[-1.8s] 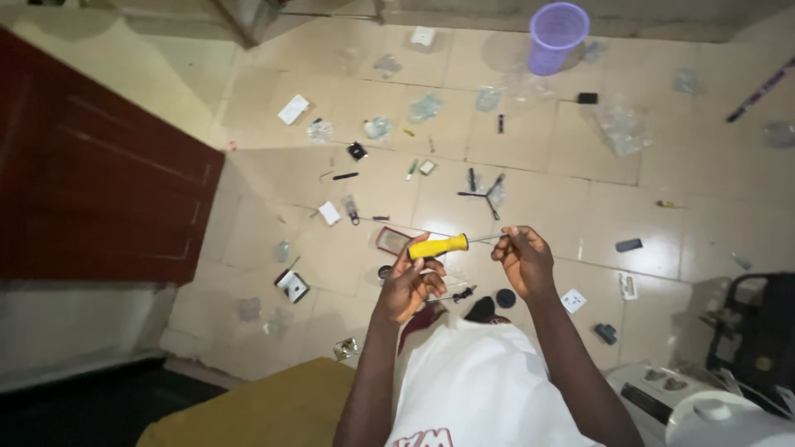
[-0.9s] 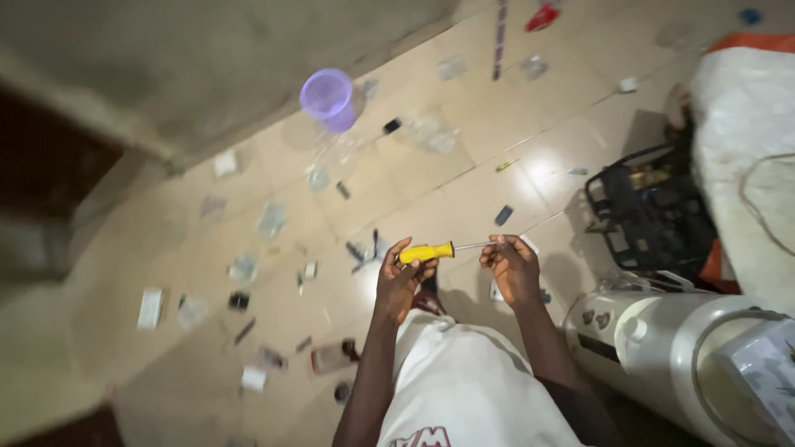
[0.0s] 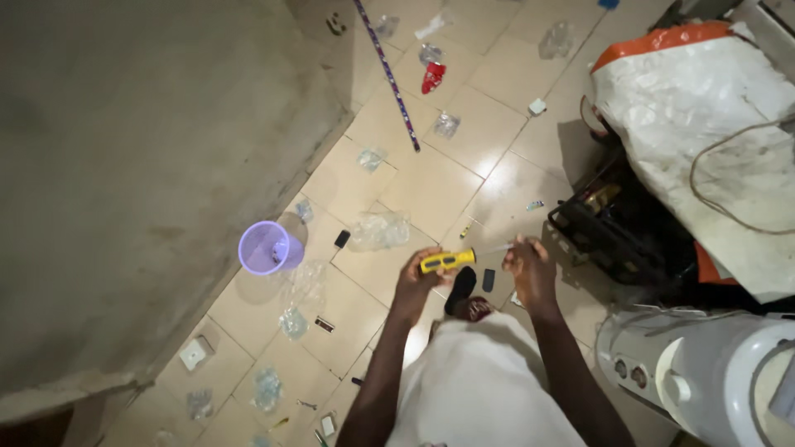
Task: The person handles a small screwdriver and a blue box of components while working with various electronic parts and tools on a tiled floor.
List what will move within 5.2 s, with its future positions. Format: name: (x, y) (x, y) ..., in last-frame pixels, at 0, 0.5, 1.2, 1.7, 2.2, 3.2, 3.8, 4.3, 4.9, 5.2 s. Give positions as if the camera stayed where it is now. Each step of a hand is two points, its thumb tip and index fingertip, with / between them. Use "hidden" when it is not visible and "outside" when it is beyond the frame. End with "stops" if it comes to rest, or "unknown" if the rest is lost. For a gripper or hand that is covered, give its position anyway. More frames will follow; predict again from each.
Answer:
yellow-handled screwdriver: (467, 257) (480, 142) outside outside outside outside outside outside outside outside
left hand: (441, 272)/(439, 249) (442, 136)/(451, 145) outside outside outside outside outside outside outside outside
right hand: (522, 239)/(519, 245) (533, 123)/(525, 129) outside outside outside outside outside outside outside outside

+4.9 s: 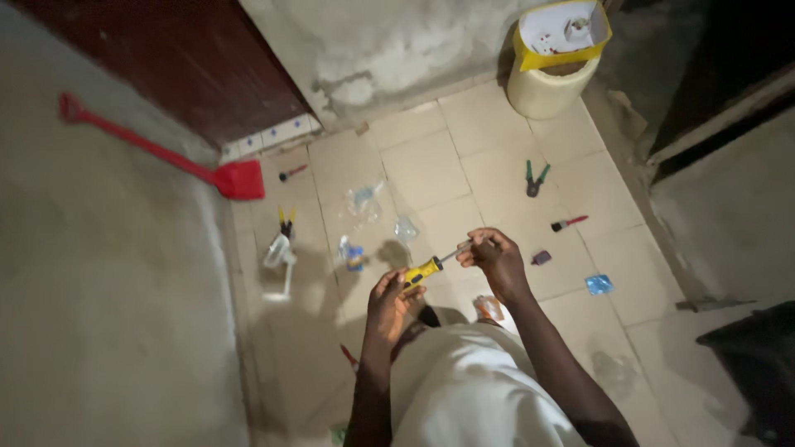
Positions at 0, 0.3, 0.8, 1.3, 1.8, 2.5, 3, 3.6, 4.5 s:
yellow-handled screwdriver: (435, 264) (415, 227) (416, 118) (450, 34) outside outside outside (579, 3) (574, 53)
left hand: (399, 277)/(406, 270) (381, 235)/(385, 227) (395, 108)/(394, 109) (454, 33)/(451, 34) outside outside outside outside/(561, 8) (540, 38)/(539, 41)
right hand: (478, 236)/(471, 237) (458, 210)/(453, 210) (449, 131)/(446, 138) (465, 59)/(459, 68) outside/(465, 2) outside outside (555, 6)/(555, 4) (550, 48)/(554, 55)

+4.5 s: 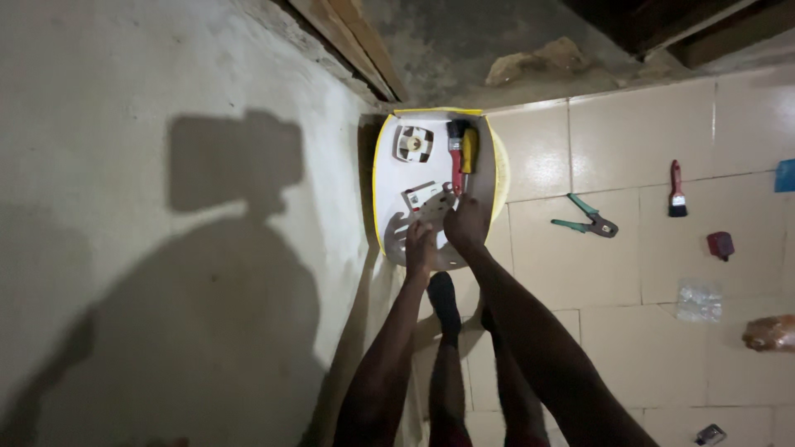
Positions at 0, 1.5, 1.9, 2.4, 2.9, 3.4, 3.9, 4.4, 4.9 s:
left hand: (430, 226)/(422, 218) (415, 215)/(414, 211) (422, 228)/(422, 223) (444, 216)/(445, 209) (443, 249)/(450, 246) (496, 325)/(510, 289) (637, 437)/(651, 419) outside outside
right hand: (451, 211)/(461, 201) (443, 189)/(445, 184) (442, 202)/(440, 193) (460, 168)/(473, 159) (461, 249)/(462, 240) (599, 344)/(513, 314) outside outside outside

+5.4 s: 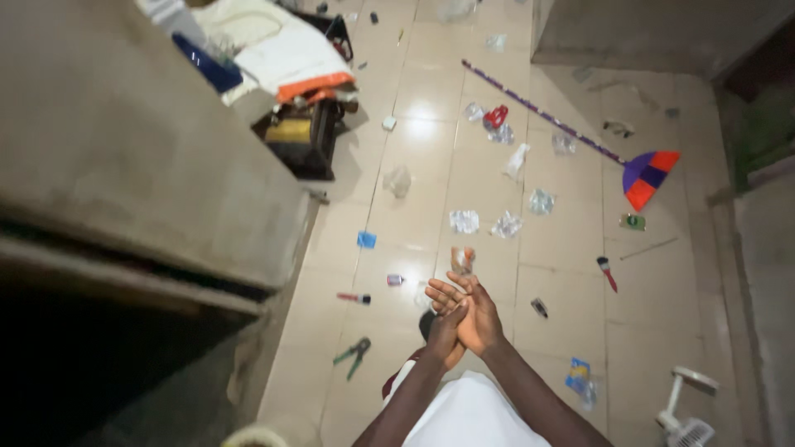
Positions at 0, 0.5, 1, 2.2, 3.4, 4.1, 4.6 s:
left hand: (461, 305)/(468, 298) (455, 213)/(464, 214) (482, 118)/(488, 128) outside outside outside outside
right hand: (477, 278)/(449, 276) (469, 190)/(450, 187) (490, 91)/(482, 89) outside outside outside outside

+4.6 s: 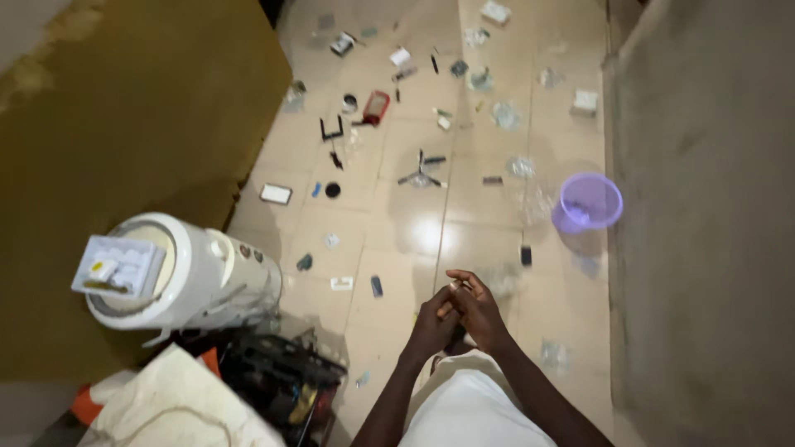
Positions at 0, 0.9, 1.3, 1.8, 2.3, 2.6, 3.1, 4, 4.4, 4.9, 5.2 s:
left hand: (455, 311)/(460, 288) (463, 105)/(464, 91) (447, 54)/(449, 43) outside outside outside outside outside outside outside outside
right hand: (455, 288)/(448, 276) (460, 85)/(454, 85) (444, 36)/(441, 37) outside outside outside outside outside outside outside outside

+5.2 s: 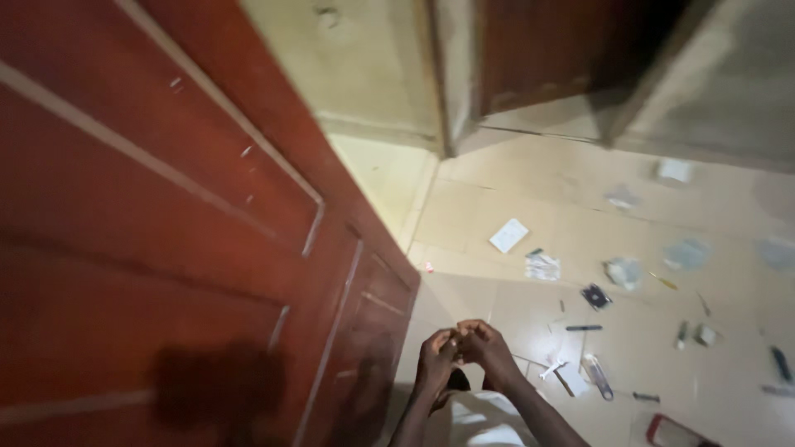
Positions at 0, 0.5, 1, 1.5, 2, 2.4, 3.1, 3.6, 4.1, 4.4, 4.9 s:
left hand: (455, 336)/(461, 335) (494, 371)/(500, 370) outside (470, 444)/(471, 442) (486, 391)/(487, 389) (492, 376)/(494, 375) (484, 370)/(482, 372) (482, 387)/(488, 392) outside outside outside
right hand: (467, 333)/(461, 331) (505, 371)/(510, 360) outside (472, 446)/(468, 446) (488, 404)/(487, 409) (498, 386)/(500, 387) (502, 371)/(503, 372) (483, 405)/(479, 406) outside outside outside

